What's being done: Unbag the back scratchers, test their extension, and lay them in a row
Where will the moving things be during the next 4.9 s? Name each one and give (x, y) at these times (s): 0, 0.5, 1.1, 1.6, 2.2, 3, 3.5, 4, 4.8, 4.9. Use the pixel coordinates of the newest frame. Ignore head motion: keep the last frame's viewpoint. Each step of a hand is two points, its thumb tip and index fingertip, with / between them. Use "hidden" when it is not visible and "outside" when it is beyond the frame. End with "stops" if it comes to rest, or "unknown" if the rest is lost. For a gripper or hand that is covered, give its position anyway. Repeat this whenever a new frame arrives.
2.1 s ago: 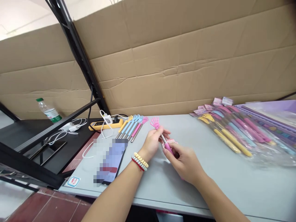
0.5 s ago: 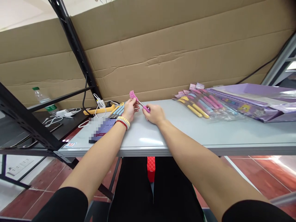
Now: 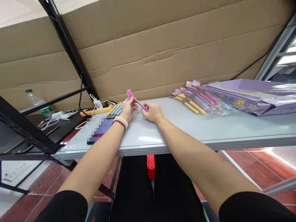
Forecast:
pink telescopic back scratcher: (138, 101) (136, 100) (135, 101) (152, 99) (155, 101) (156, 101) (159, 102) (157, 102) (161, 102) (161, 101)
left hand: (134, 96)/(134, 100) (128, 94)/(130, 98) (139, 99)/(137, 102) (146, 104)/(146, 105) (147, 105)/(149, 108) (153, 106)/(151, 110) (149, 107)/(141, 114) (141, 108)/(133, 114) (135, 107)/(126, 112) (134, 105)/(126, 111)
right hand: (144, 110)/(143, 109) (143, 105)/(146, 108) (142, 106)/(144, 109) (145, 100)/(148, 109) (145, 100)/(151, 107) (151, 97)/(156, 103) (167, 91)/(165, 96) (183, 86)/(177, 94) (202, 92)/(192, 93) (201, 92)/(192, 94)

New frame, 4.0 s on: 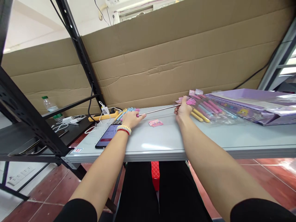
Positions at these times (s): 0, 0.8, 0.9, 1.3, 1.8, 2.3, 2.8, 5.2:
pink telescopic back scratcher: (162, 109) (165, 109) (165, 109) (161, 108) (141, 116) (191, 97) (209, 87) (133, 118)
left hand: (147, 115)/(138, 120) (140, 113)/(131, 118) (140, 112)/(132, 117) (127, 107)/(124, 114) (81, 127)/(74, 139) (146, 110)/(141, 114) (169, 113)/(160, 117) (73, 126)/(74, 136)
right hand: (186, 94)/(180, 102) (205, 100)/(195, 102) (205, 101)/(196, 103) unknown

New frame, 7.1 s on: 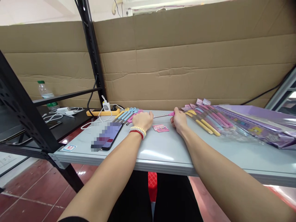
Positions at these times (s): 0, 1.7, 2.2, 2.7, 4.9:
left hand: (150, 112)/(146, 119) (157, 118)/(151, 122) (157, 118)/(151, 123) (159, 118)/(157, 119) (155, 116)/(153, 119)

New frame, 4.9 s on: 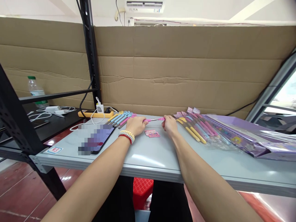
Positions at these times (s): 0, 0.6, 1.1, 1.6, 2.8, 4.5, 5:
pink telescopic back scratcher: (154, 120) (160, 118) (160, 116) (159, 118) (160, 118) (167, 122) (172, 122)
left hand: (147, 122)/(145, 124) (151, 122)/(150, 123) (151, 123)/(151, 124) (152, 125)/(152, 125) (157, 127)/(154, 129) (163, 130)/(159, 130) (166, 129)/(153, 132)
right hand: (164, 116)/(164, 118) (164, 112)/(165, 118) (155, 116)/(160, 121) (155, 116)/(159, 120) (155, 115)/(158, 122) (159, 113)/(168, 119) (166, 115)/(174, 119)

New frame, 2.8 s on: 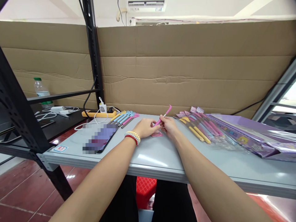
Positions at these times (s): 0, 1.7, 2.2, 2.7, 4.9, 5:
pink telescopic back scratcher: (163, 117) (170, 122) (175, 122) (171, 115) (172, 113) (173, 112)
left hand: (160, 126)/(157, 129) (166, 129)/(162, 129) (170, 128)/(156, 132) (167, 130)/(157, 123) (134, 117)/(134, 115) (133, 115)/(134, 114)
right hand: (158, 114)/(161, 121) (162, 112)/(171, 118) (169, 114)/(177, 118) (159, 108)/(160, 117) (168, 112)/(168, 117) (168, 112)/(168, 117)

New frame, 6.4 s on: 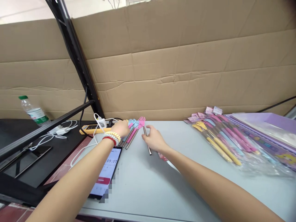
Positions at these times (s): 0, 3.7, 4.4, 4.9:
pink telescopic back scratcher: (146, 135) (138, 134) stops

